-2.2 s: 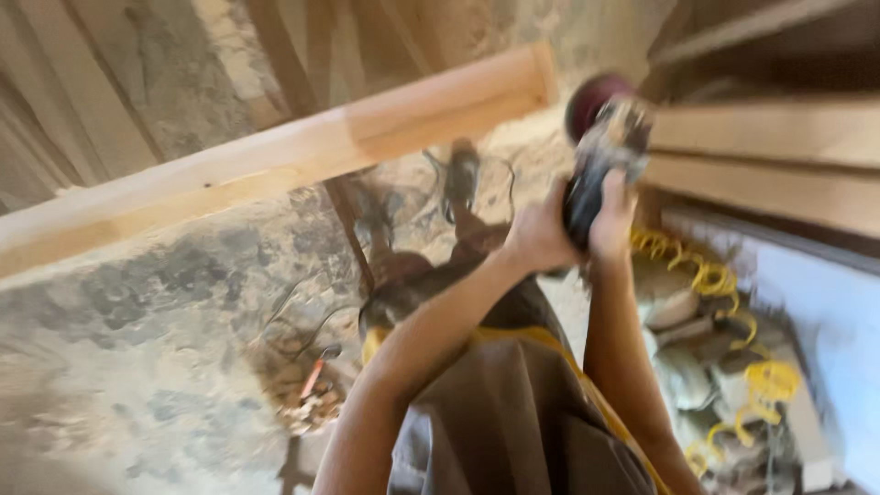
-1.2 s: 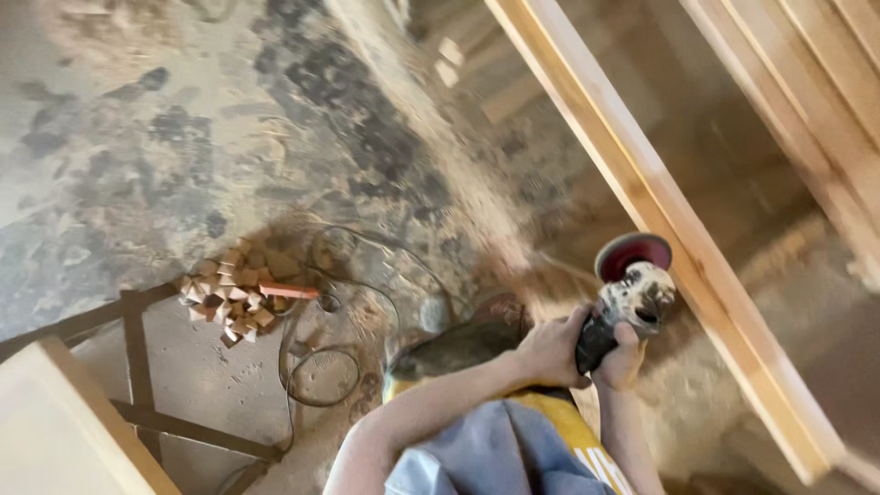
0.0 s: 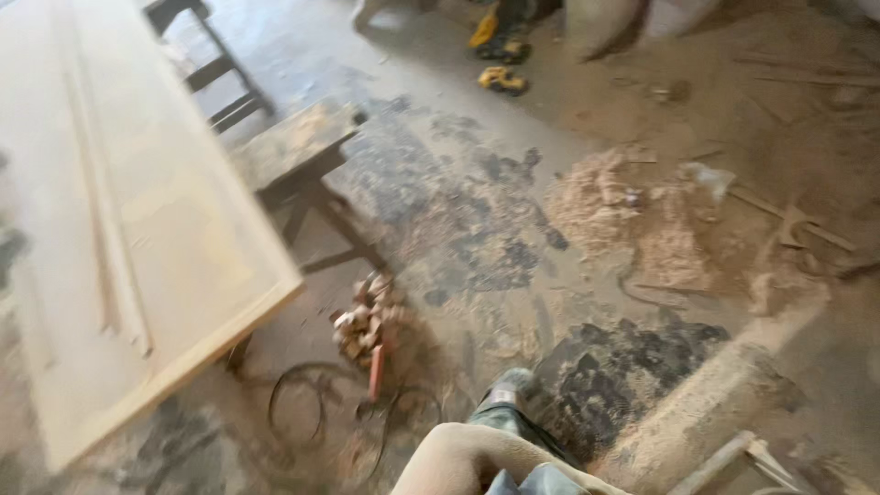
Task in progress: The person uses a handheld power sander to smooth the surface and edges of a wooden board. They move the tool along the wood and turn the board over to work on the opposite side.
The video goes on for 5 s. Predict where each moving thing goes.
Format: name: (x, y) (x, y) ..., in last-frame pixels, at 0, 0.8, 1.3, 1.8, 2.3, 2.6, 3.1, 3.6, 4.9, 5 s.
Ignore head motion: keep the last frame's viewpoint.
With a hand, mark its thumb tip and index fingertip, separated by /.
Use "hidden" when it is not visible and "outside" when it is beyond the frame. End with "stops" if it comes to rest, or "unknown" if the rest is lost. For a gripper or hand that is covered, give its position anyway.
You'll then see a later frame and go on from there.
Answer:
handheld power sander with maroon disc: hidden outside (820, 468) (789, 455) outside outside outside (878, 469) outside outside
left hand: outside (845, 458)/(836, 494) outside outside (849, 422)/(861, 426) outside outside (859, 407)/(865, 436) (878, 407)/outside outside
right hand: (732, 470)/(706, 441) outside outside/(819, 491) (781, 466)/(776, 480) outside outside outside (871, 456)/(848, 453) outside outside

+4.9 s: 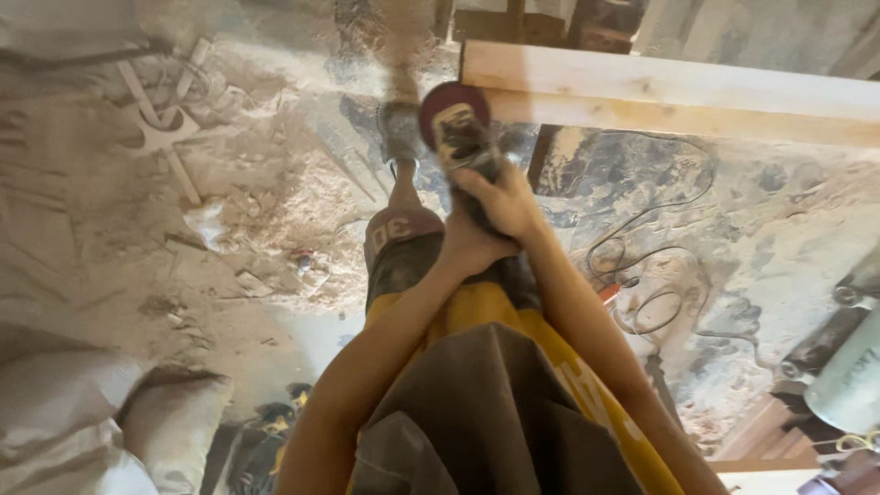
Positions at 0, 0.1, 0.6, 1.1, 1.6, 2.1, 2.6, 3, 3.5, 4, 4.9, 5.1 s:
handheld power sander with maroon disc: (465, 148) (483, 153) (491, 158) (623, 164) (741, 174) (578, 165) (489, 151) (661, 160) (811, 172) (786, 179) (844, 184) outside
left hand: (521, 246)/(476, 180) (533, 250)/(484, 185) (538, 255)/(505, 183) (655, 258)/(614, 191) (740, 271)/(704, 197) (621, 259)/(587, 194) (567, 234)/(520, 177) (701, 261)/(669, 191) (838, 272)/(806, 206) (784, 273)/(771, 203) (851, 275)/(818, 209) outside/(863, 209)
right hand: (463, 178)/(467, 163) (486, 180)/(483, 169) (493, 189)/(485, 173) (631, 198)/(620, 181) (733, 202)/(715, 203) (591, 199)/(589, 163) (491, 186)/(503, 166) (672, 192)/(657, 169) (811, 202)/(793, 193) (789, 210)/(774, 193) (853, 215)/(828, 204) outside/(872, 206)

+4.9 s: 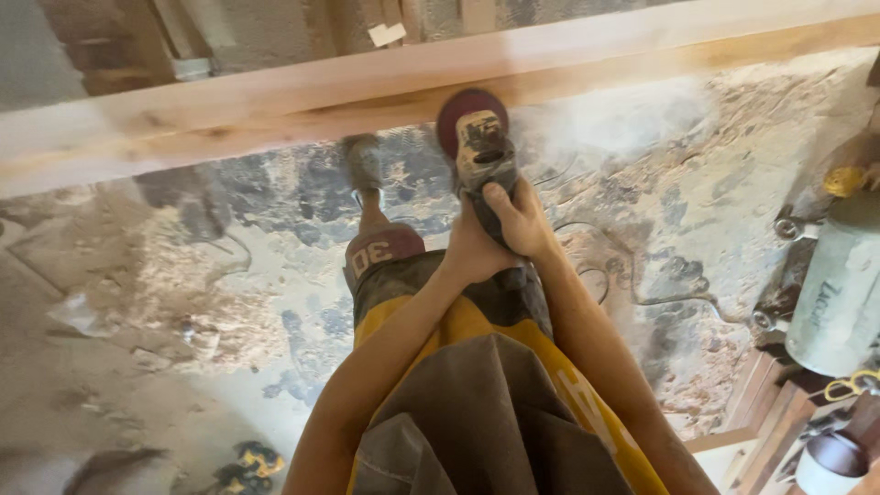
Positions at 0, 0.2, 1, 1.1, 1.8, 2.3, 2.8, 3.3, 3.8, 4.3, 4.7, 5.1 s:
handheld power sander with maroon disc: (483, 151) (557, 140) (447, 155) (401, 160) (510, 139) (602, 129) (387, 161) (403, 161) (642, 135) (366, 171) (199, 193) (388, 163)
left hand: (526, 251)/(482, 184) (596, 245)/(544, 169) (508, 250)/(454, 183) (480, 247)/(423, 186) (575, 234)/(522, 172) (645, 226)/(582, 160) (480, 236)/(414, 181) (501, 237)/(439, 180) (662, 233)/(615, 151) (447, 256)/(391, 193) (315, 255)/(248, 199) (477, 244)/(422, 188)
right hand: (490, 186)/(483, 176) (566, 172)/(554, 164) (457, 191)/(459, 164) (411, 196)/(417, 166) (524, 168)/(516, 153) (612, 156)/(593, 156) (402, 194)/(407, 173) (422, 191)/(421, 170) (639, 152)/(619, 152) (383, 204)/(381, 184) (209, 221)/(245, 192) (404, 196)/(406, 177)

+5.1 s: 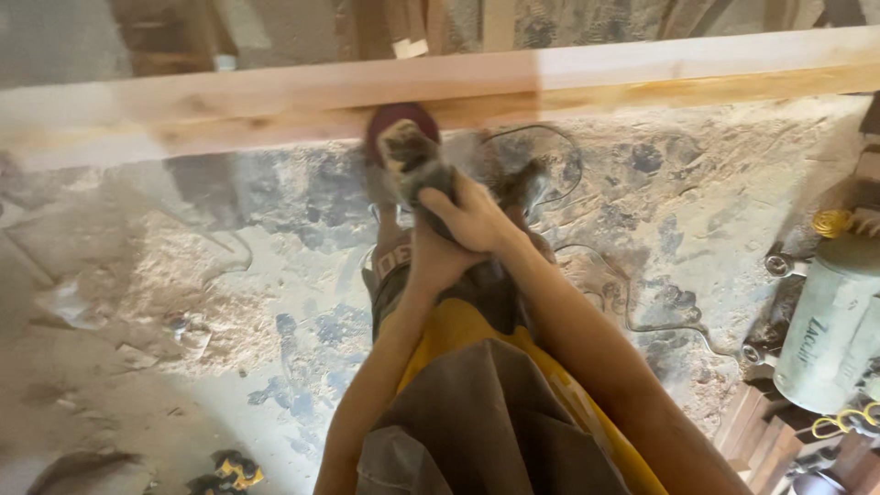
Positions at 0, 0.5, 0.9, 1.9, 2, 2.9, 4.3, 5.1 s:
handheld power sander with maroon disc: (413, 161) (677, 133) (711, 132) (858, 117) outside (706, 129) outside outside
left hand: (495, 244)/(443, 189) (723, 229)/(678, 161) (744, 223)/(702, 151) outside/(852, 147) outside/(871, 144) (783, 204)/(724, 151) outside outside
right hand: (427, 194)/(428, 178) (690, 160)/(671, 150) (714, 162)/(698, 152) (868, 146)/(850, 130) outside/(873, 129) (714, 161)/(700, 147) outside outside

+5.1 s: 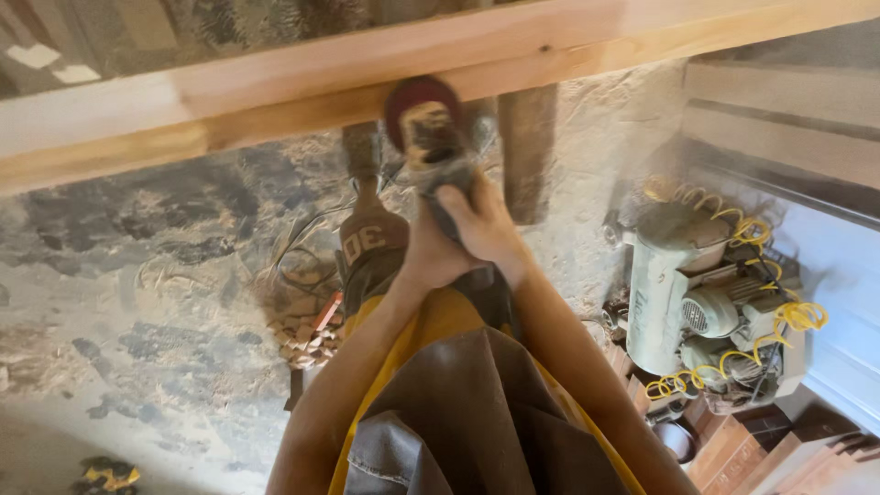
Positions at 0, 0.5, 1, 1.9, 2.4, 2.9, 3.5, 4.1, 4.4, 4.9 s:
handheld power sander with maroon disc: (433, 144) (663, 105) (574, 118) (716, 87) (818, 67) (623, 108) (802, 82) (775, 75) (774, 69) (861, 65)
left hand: (496, 252)/(450, 177) (690, 217)/(648, 121) (625, 220)/(581, 151) (752, 187)/(695, 114) (825, 169)/(784, 85) (694, 195)/(651, 143) (833, 177)/(790, 97) (799, 179)/(768, 114) (825, 165)/(793, 109) (857, 165)/(829, 80)
right hand: (445, 190)/(444, 172) (669, 139)/(645, 134) (578, 162)/(567, 143) (737, 117)/(704, 105) (824, 91)/(781, 89) (648, 143)/(633, 120) (803, 107)/(778, 101) (784, 112)/(760, 96) (789, 108)/(772, 88) outside/(836, 71)

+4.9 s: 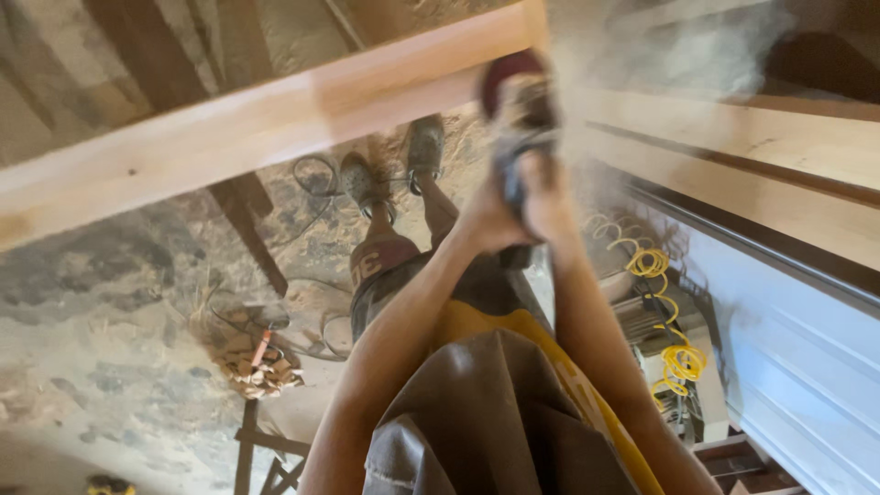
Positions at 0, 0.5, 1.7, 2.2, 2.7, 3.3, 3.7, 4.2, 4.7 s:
handheld power sander with maroon disc: (523, 131) (544, 125) (533, 197) (268, 328) (24, 389) outside outside outside outside
long wooden board: (247, 131) (247, 131) (247, 131) (247, 131) (247, 131) (247, 131) (247, 131) outside outside
left hand: (545, 235)/(507, 145) (567, 233)/(532, 144) (506, 291)/(494, 218) (276, 386)/(253, 375) (123, 462)/(81, 440) outside outside outside outside
right hand: (529, 151)/(512, 135) (548, 154)/(534, 143) (536, 208)/(529, 190) (288, 303)/(287, 297) outside/(3, 371) outside outside outside outside

